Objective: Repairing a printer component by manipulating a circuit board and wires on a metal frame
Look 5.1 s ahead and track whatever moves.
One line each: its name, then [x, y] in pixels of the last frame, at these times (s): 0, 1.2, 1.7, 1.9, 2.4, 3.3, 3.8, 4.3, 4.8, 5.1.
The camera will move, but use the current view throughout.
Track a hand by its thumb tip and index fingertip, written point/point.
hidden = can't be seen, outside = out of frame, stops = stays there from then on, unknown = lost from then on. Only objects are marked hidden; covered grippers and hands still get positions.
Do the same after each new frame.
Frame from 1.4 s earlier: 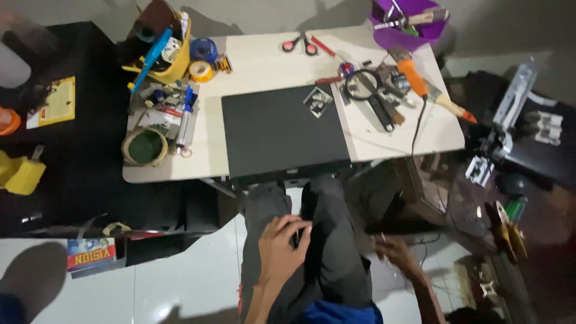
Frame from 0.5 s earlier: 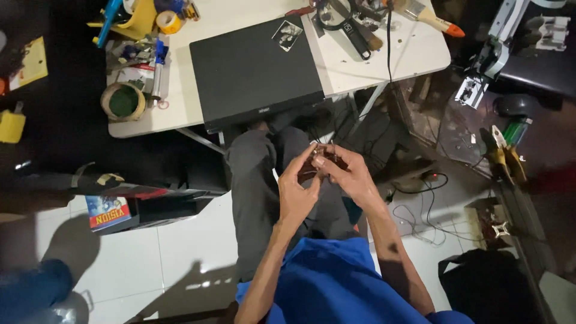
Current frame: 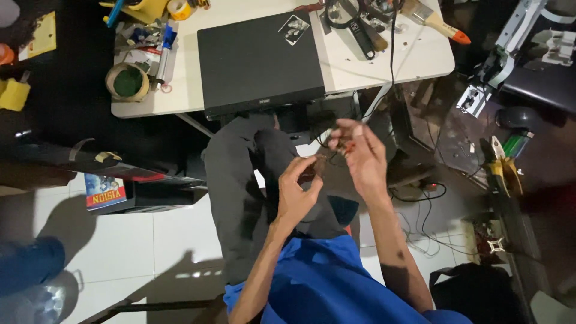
pair of small screwdrivers: [335, 156] [343, 152] [352, 140] [353, 141] [331, 138] [365, 76] [372, 80] [380, 80] [415, 91] [437, 62]
left hand: [322, 175]/[319, 156] [321, 167]/[326, 149] [336, 151]/[338, 137] [340, 150]/[338, 140] [328, 147]/[317, 149] [307, 153]/[307, 150] [303, 152]/[304, 149] stops
right hand: [351, 131]/[334, 125] [365, 123]/[350, 118] [366, 114]/[349, 111] [362, 115]/[343, 115] [329, 119]/[317, 120] [352, 73]/[354, 62] [357, 71]/[358, 60] [368, 72]/[374, 64] [407, 77]/[404, 71] [431, 58]/[430, 49]

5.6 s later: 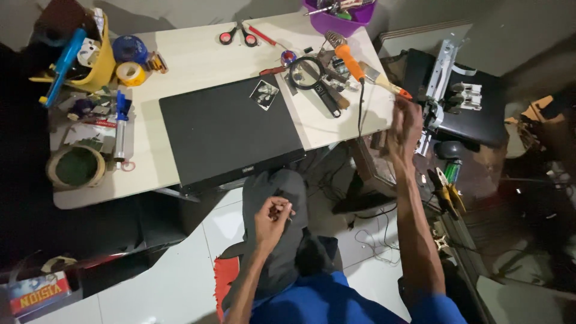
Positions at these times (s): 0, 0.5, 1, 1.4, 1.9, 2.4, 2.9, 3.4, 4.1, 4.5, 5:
pair of small screwdrivers: [399, 115] [330, 134] [318, 128] [322, 125] stops
black laptop with sticker: [231, 131] [231, 131] [234, 131] [235, 130] [237, 122] [237, 130] [230, 143] [246, 228] [278, 235] [278, 231] [277, 236]
left hand: [287, 204]/[286, 204] [183, 192]/[197, 184] [191, 182]/[195, 188] [195, 176]/[195, 181] [182, 161]/[191, 169] [191, 172]/[195, 180] [164, 199]/[168, 192] [187, 240]/[173, 230] [249, 228]/[237, 228] [221, 212]/[225, 224] [223, 222]/[221, 225]
right hand: [396, 109]/[393, 100] [330, 138]/[327, 125] [316, 133]/[314, 124] [297, 150]/[298, 145] [309, 127]/[306, 127] [295, 132]/[301, 131] [306, 163]/[306, 166] [308, 226]/[307, 216] [314, 200]/[320, 202] [305, 191]/[316, 195] [304, 194]/[309, 196]

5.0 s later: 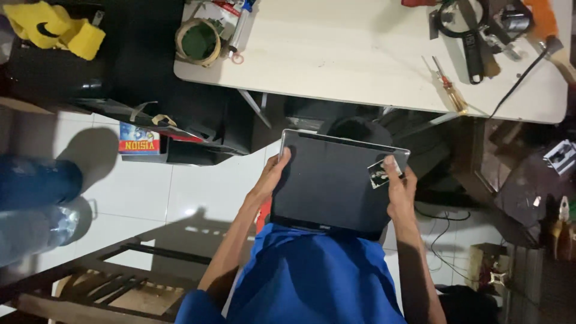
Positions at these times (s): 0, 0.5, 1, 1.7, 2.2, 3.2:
black laptop with sticker: [337, 184] [338, 191] [288, 174] [312, 181] [319, 187] [294, 211]
left hand: [296, 148]/[290, 152] [318, 169]/[299, 164] [253, 165]/[254, 163] [266, 171]/[264, 171] [273, 169]/[273, 160] [268, 198]/[260, 173]
right hand: [384, 156]/[388, 161] [389, 158]/[388, 161] [404, 154]/[378, 163] [373, 187]/[368, 167] [372, 188]/[361, 180] [341, 187]/[336, 186]

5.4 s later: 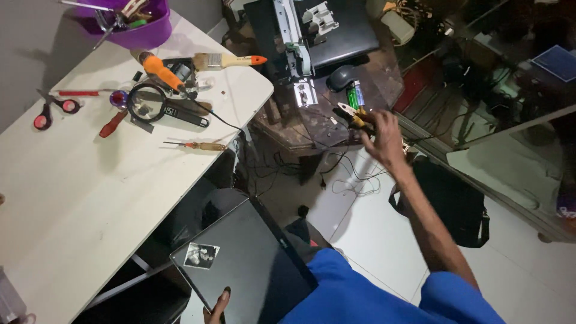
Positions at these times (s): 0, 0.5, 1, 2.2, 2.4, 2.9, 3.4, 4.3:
yellow-handled pliers: [357, 119] [355, 118] [356, 99] [231, 87] [232, 88] stops
green and blue lighters: [356, 95] [356, 95] [356, 95] [356, 95] [356, 95] [349, 98] [365, 88] [374, 76]
right hand: [363, 132]/[365, 118] [359, 132]/[365, 114] [362, 121]/[371, 102] [237, 102]/[245, 79] [239, 103]/[248, 81] [345, 94]/[359, 100] [362, 94]/[384, 98] [362, 118]/[370, 114]

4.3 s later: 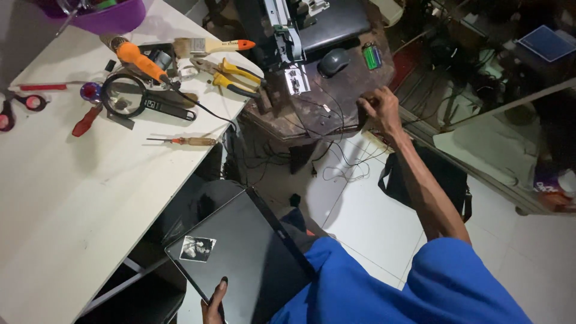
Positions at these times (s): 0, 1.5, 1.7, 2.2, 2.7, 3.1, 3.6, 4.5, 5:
small black stick with silver tip: [328, 110] [328, 110] [328, 110] hidden hidden hidden hidden hidden [311, 67]
left hand: [226, 295]/[226, 282] [220, 284]/[209, 299] [218, 284]/[213, 283] [219, 283]/[214, 291] [219, 286]/[213, 290] [218, 284]/[214, 292] [217, 283]/[214, 290] [219, 283]/[216, 290] [219, 282]/[219, 285]
right hand: [357, 102]/[364, 98] [263, 63]/[261, 63] [333, 96]/[325, 87] [324, 118]/[320, 107] [325, 110]/[321, 111] [327, 111]/[331, 111] [330, 113]/[322, 110] [320, 114]/[316, 113] [307, 75]/[306, 67]

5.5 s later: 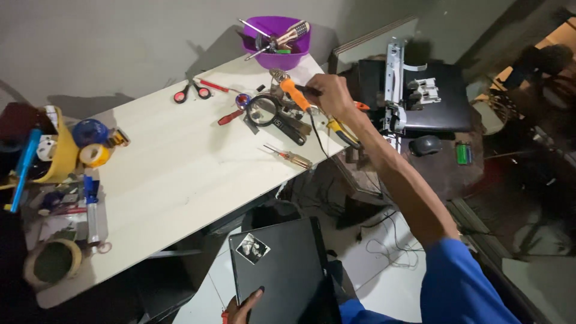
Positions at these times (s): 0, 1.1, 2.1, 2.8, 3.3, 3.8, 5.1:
black laptop with sticker: [283, 274] [282, 279] [277, 275] [280, 275] [286, 286] [284, 284] [281, 284]
long metal printer frame: [394, 92] [394, 92] [397, 93] [413, 79] [414, 106] [217, 167] [188, 145]
left hand: [258, 286]/[238, 299] [260, 285]/[250, 294] [254, 300]/[254, 285] [258, 283]/[243, 294] [260, 289]/[260, 283] [260, 292]/[261, 288] [261, 285]/[239, 292]
right hand: [308, 91]/[308, 91] [385, 157]/[385, 165] [375, 142]/[399, 143] [396, 144]/[411, 136] [419, 194]/[434, 159] [293, 215]/[300, 191] [232, 194]/[242, 166]

